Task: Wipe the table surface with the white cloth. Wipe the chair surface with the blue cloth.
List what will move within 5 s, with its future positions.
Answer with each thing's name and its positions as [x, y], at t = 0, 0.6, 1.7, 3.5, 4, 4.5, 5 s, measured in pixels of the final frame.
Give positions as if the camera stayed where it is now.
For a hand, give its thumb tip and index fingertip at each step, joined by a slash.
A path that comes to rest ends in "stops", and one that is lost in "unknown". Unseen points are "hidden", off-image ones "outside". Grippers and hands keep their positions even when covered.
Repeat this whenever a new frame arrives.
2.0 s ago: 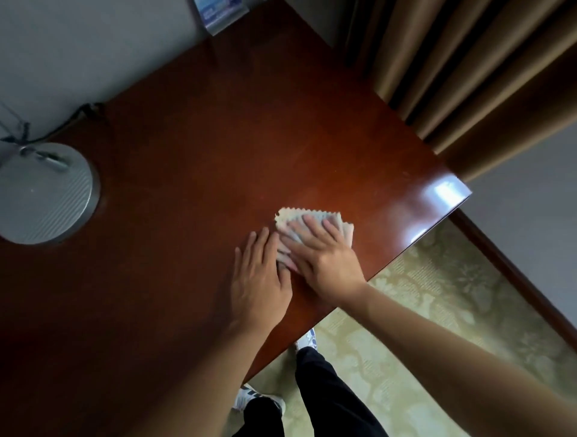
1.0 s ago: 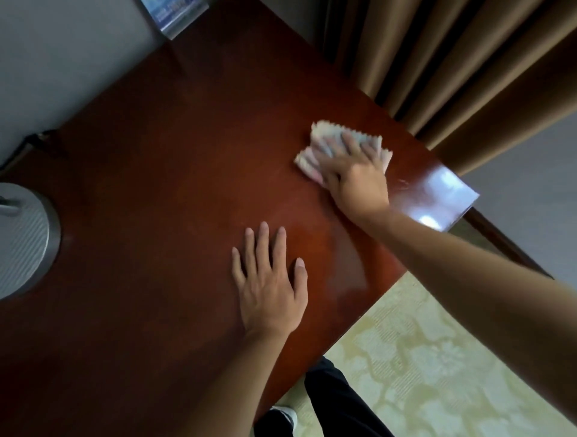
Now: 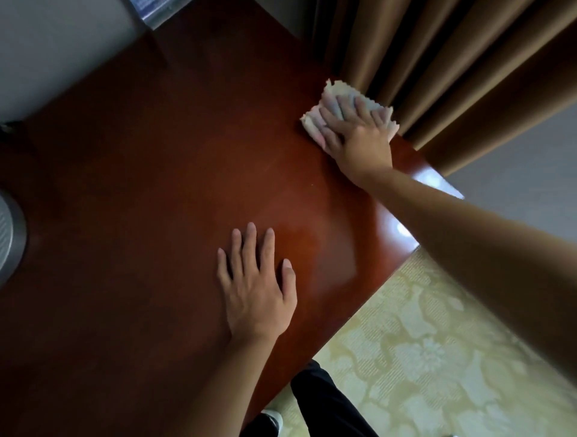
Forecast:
white cloth with zigzag edges: [349, 116] [319, 167] outside outside stops
left hand: [281, 260]/[263, 231] [283, 265]/[262, 235] outside unknown
right hand: [326, 127]/[323, 110] [298, 180]/[294, 157] outside unknown

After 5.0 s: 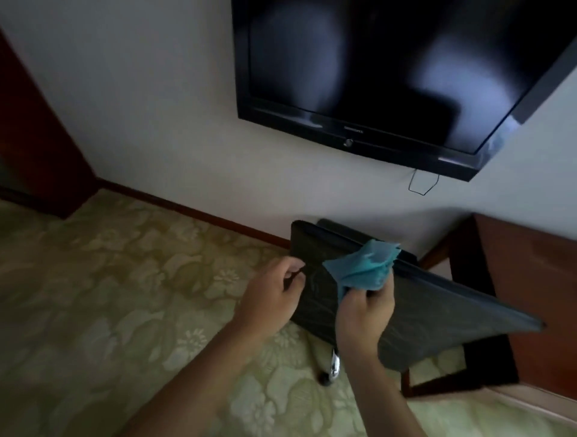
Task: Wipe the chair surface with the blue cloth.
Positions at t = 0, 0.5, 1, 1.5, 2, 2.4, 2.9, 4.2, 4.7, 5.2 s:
blue cloth: [364, 267] [298, 251] [321, 249] [312, 248] [352, 255] [368, 252] [437, 283] [488, 321] [526, 320] [479, 332]
left hand: [300, 272]/[305, 261] [291, 248]/[294, 234] [300, 248]/[304, 251] [296, 248]/[302, 248] [299, 253]/[302, 259] [304, 259]/[301, 242] [402, 292]/[422, 273] [480, 329]/[515, 314] [479, 326]/[509, 310] [454, 328]/[491, 323]
right hand: [358, 278]/[361, 263] [301, 259]/[303, 242] [316, 261]/[315, 248] [307, 257]/[302, 240] [333, 259]/[345, 248] [349, 262]/[354, 247] [391, 284]/[411, 272] [462, 313]/[498, 313] [506, 324]/[548, 322] [474, 338]/[499, 334]

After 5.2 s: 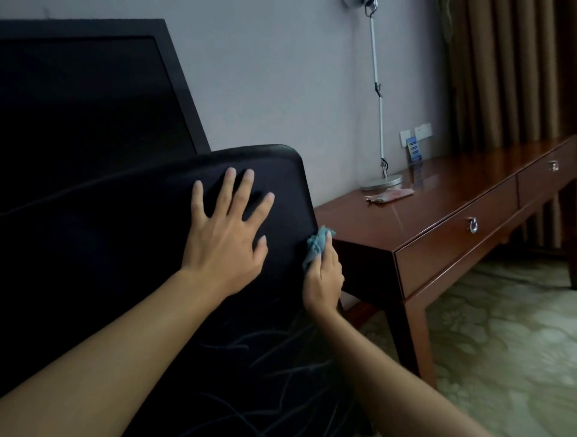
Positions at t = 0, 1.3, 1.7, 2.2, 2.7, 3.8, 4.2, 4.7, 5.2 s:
blue cloth: [317, 246] [287, 266] [238, 299] [167, 366] [126, 356] [62, 396] [83, 431] outside outside
left hand: [262, 235]/[265, 189] [238, 336]/[243, 298] [179, 383]/[180, 339] [27, 435]/outside [33, 415]/[43, 416] outside outside outside outside
right hand: [317, 251]/[328, 232] [266, 281]/[268, 253] [221, 320]/[207, 293] [161, 396]/[128, 374] [121, 387]/[85, 371] [54, 429]/[27, 403] outside outside outside

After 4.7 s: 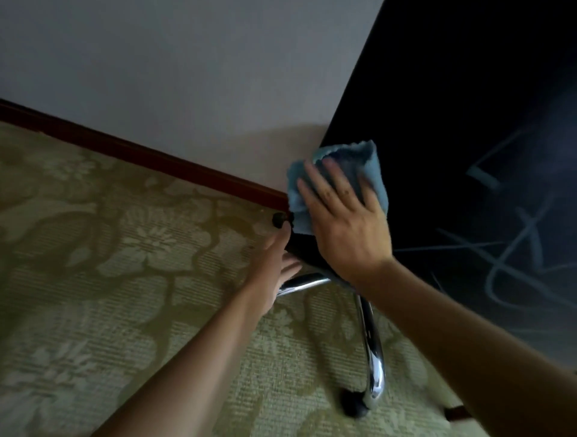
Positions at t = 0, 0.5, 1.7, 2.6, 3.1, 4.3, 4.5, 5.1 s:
blue cloth: [337, 185] [313, 204] [386, 266] [562, 115] outside [475, 286] outside outside
left hand: [290, 223]/[296, 228] [266, 236]/[294, 237] [312, 258]/[340, 254] [330, 265]/[350, 267] [336, 274]/[350, 277] [479, 310]/[474, 313] [539, 311]/[538, 264] outside
right hand: [317, 212]/[308, 172] [304, 245]/[284, 206] [380, 287]/[370, 258] [510, 147]/[566, 90] [567, 127]/outside [461, 314]/[460, 276] [572, 231]/outside outside

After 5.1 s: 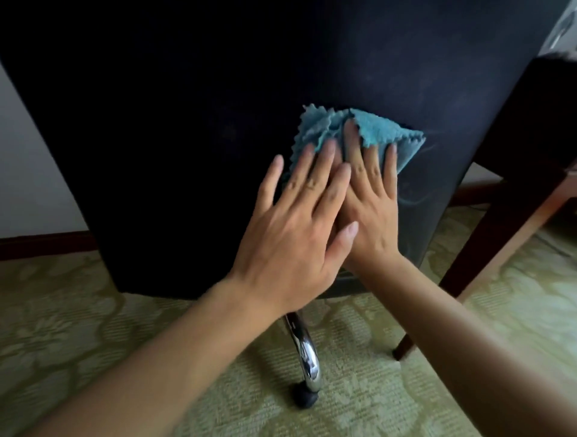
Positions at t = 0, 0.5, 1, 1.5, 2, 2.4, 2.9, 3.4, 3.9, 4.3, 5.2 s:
blue cloth: [353, 144] [445, 131] [436, 189] [496, 51] [488, 104] [423, 230] [370, 280] [395, 257] [248, 299] [323, 274] outside
left hand: [350, 218]/[339, 158] [402, 177]/[420, 139] [402, 199]/[412, 184] [444, 60]/[453, 46] [437, 125]/[445, 98] [396, 242]/[429, 215] [350, 291]/[378, 269] [368, 260]/[395, 239] [193, 284]/[221, 270] [280, 272]/[300, 253] outside
right hand: [322, 180]/[336, 134] [405, 163]/[426, 127] [394, 205]/[419, 170] [435, 83]/[457, 36] [442, 125]/[471, 88] [389, 241]/[409, 217] [329, 284]/[358, 271] [355, 250]/[392, 244] [198, 310]/[235, 285] [282, 286]/[320, 262] [267, 25]/outside

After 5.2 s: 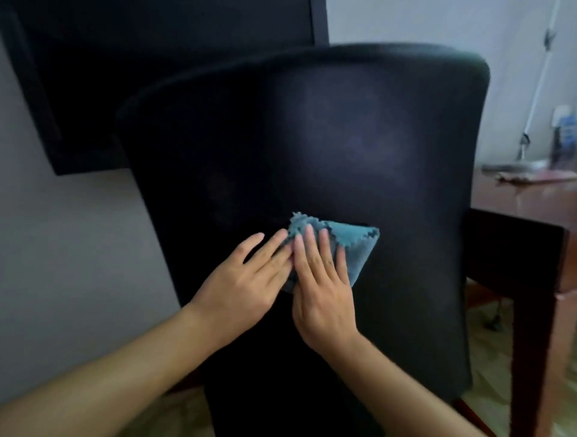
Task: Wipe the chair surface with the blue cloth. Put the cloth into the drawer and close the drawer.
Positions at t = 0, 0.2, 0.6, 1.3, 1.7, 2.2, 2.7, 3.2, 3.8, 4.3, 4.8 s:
blue cloth: [332, 248] [279, 170] [299, 284] [355, 224] [349, 242] [373, 186] outside outside outside outside [574, 95]
left hand: [278, 270]/[288, 249] [229, 210]/[231, 182] [266, 339]/[264, 300] [314, 260]/[321, 240] [310, 263]/[320, 255] [363, 186]/[381, 141] outside outside outside outside [558, 91]/[549, 86]
right hand: [301, 278]/[299, 238] [260, 205]/[242, 163] [290, 321]/[269, 285] [340, 255]/[329, 217] [334, 265]/[322, 232] [382, 185]/[370, 164] outside outside outside outside outside

